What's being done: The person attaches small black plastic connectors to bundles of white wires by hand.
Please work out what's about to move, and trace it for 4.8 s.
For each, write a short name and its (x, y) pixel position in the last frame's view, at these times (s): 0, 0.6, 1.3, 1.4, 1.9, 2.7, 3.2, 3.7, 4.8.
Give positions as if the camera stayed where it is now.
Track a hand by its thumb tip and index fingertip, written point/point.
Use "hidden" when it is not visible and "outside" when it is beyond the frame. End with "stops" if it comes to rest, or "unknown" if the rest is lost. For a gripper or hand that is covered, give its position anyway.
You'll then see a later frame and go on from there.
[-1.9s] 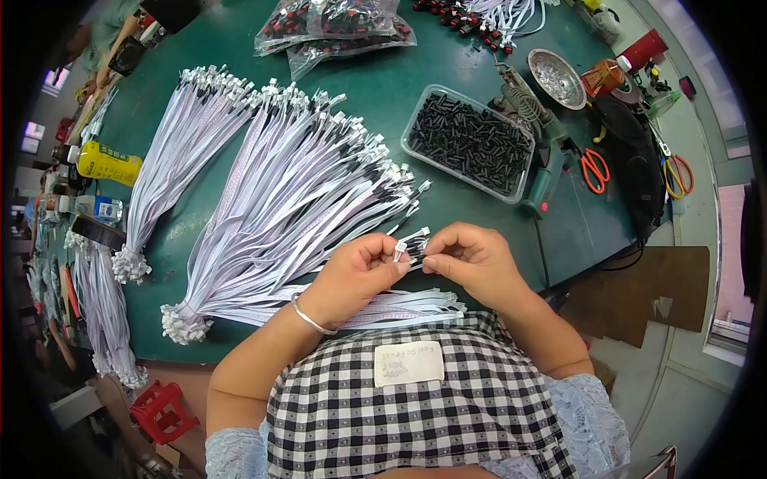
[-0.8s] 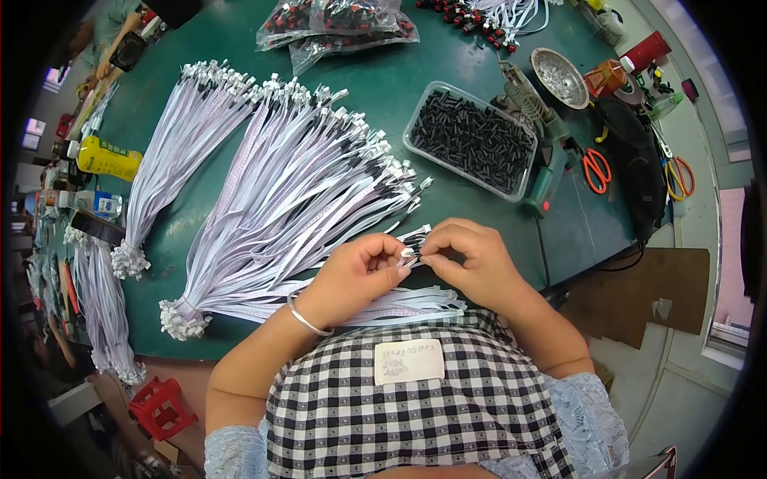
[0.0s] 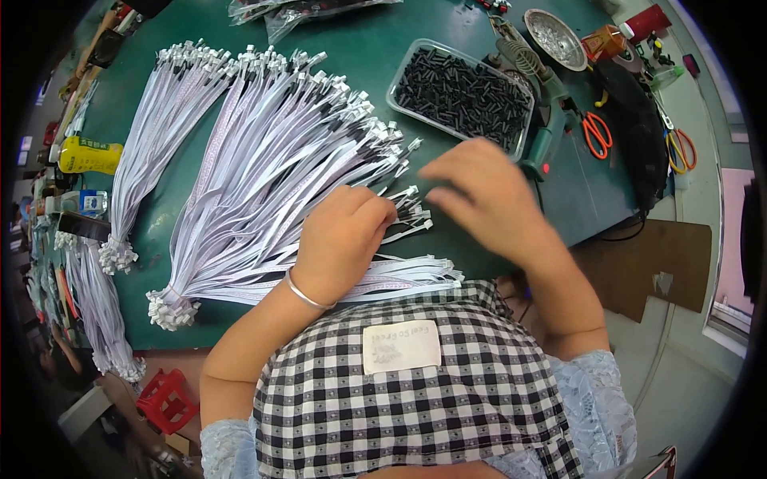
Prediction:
white ribbon cable: (278, 261) (281, 261) (259, 242) (258, 242) hidden hidden hidden hidden hidden
small black plastic sleeve: hidden hidden hidden hidden hidden (443, 228) (423, 230) (418, 230) hidden
left hand: (383, 220)/(389, 213) (384, 260)/(398, 251) (360, 200)/(374, 191) (361, 193)/(371, 185) (373, 258)/(389, 248) (411, 246)/(406, 240) (406, 241)/(404, 240) (408, 239)/(406, 239) (391, 213)/(397, 186)
right hand: (438, 191)/(434, 173) (494, 121)/(489, 120) (497, 110)/(488, 101) (496, 107)/(488, 100) (476, 220)/(474, 216) (450, 238)/(449, 227) (434, 237)/(427, 227) (431, 232)/(424, 223) (415, 217)/(409, 205)

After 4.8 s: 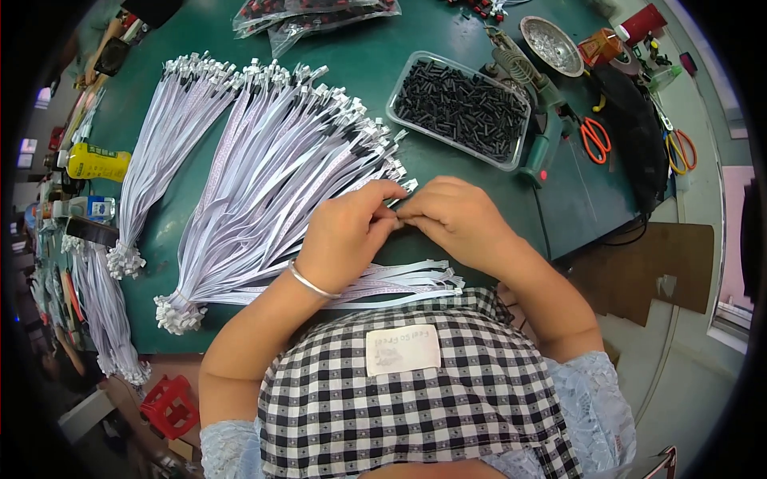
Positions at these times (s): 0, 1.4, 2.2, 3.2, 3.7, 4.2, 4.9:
small black plastic sleeve: hidden hidden (443, 225) (425, 227) (422, 229) (420, 229) (407, 228)
left hand: (392, 221)/(397, 194) (417, 243)/(410, 241) (414, 240)/(419, 235) (409, 237)/(410, 232) (410, 239)/(412, 234) (410, 239)/(411, 233) (401, 257)/(415, 219)
right hand: (415, 225)/(409, 213) (480, 187)/(476, 179) (456, 226)/(448, 219) (431, 231)/(433, 223) (431, 235)/(433, 226) (432, 235)/(431, 225) (444, 241)/(440, 234)

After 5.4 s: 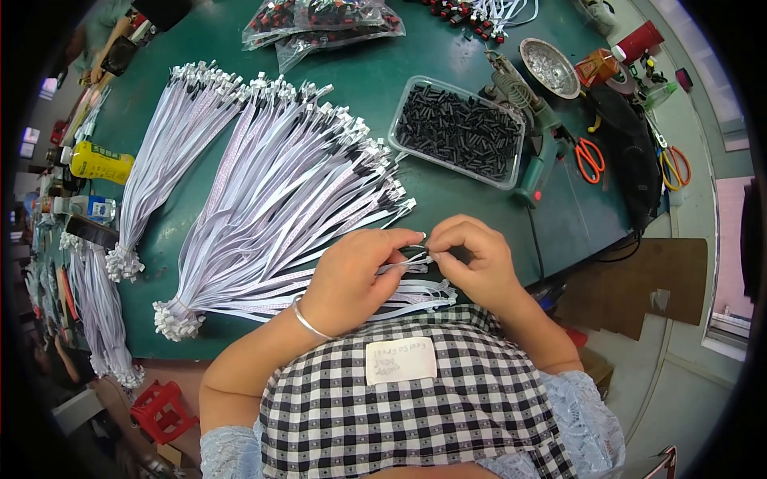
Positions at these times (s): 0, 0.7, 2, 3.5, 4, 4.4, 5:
left hand: (395, 269)/(414, 236) (399, 265)/(412, 252) (408, 263)/(416, 233) (401, 246)/(403, 242) (398, 235)/(395, 235) (395, 249)/(390, 247) outside
right hand: (436, 255)/(434, 247) (436, 252)/(430, 245) (443, 243)/(435, 235) (493, 142)/(477, 118) (490, 137)/(487, 127) (486, 133)/(497, 126) (495, 233)/(489, 226)

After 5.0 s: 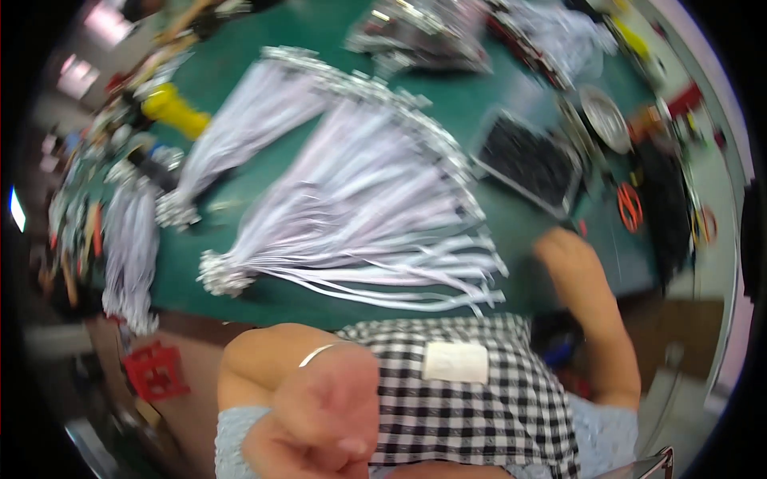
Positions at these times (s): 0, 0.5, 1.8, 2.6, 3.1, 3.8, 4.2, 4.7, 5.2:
white ribbon cable: hidden hidden (386, 270) (385, 264) (386, 263) (384, 265) (378, 263) (378, 263) (371, 255)
small black plastic sleeve: hidden hidden hidden (511, 257) (504, 259) (499, 264) (488, 262) (485, 260) hidden
left hand: outside (353, 476)/(358, 475) (486, 277)/(487, 270) (487, 263)/(485, 261) (486, 265)/(486, 263) (483, 269)/(486, 263) (474, 279)/(485, 252) (477, 277)/(485, 245) (466, 251)/(474, 238)
right hand: (548, 262)/(545, 254) (536, 273)/(544, 267) (523, 286)/(527, 273) (510, 264)/(517, 256) (505, 269)/(512, 261) (507, 271)/(509, 262) (499, 273)/(497, 262) (498, 269)/(495, 261) (496, 220)/(494, 214)

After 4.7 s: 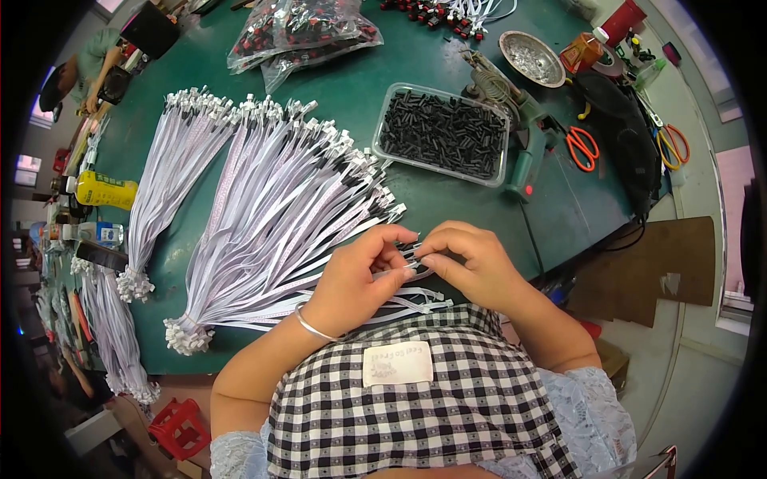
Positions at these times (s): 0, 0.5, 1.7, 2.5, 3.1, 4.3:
small black plastic sleeve: hidden hidden hidden hidden (431, 295) (405, 242)
left hand: (408, 275)/(408, 238) (388, 250)/(389, 236) (395, 252)/(389, 245) stops
right hand: (427, 261)/(422, 253) (414, 206)/(410, 200) (458, 153)/(461, 145) (478, 325)/(473, 320) (446, 300)/(436, 294) (419, 247)/(409, 239)

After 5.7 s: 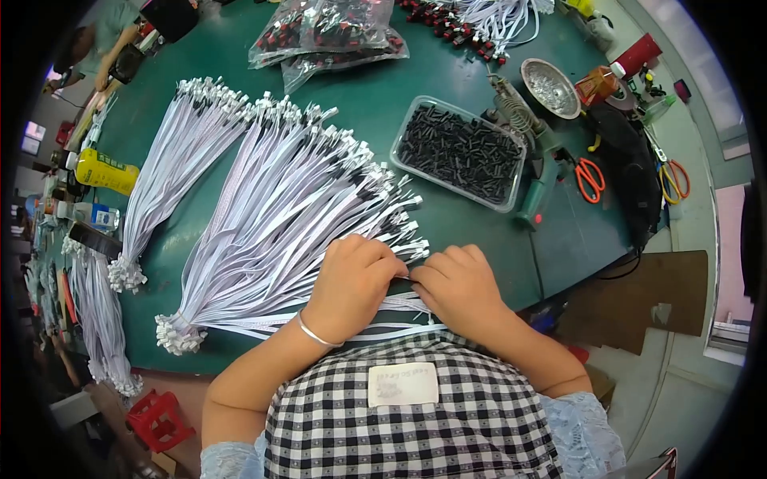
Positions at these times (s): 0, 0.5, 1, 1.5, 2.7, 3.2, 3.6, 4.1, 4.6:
right hand: (420, 290)/(419, 277) (455, 218)/(453, 195) (475, 159)/(468, 150) (477, 153)/(473, 149) (436, 274)/(435, 264) (427, 274)/(429, 264) (431, 268)/(431, 246) stops

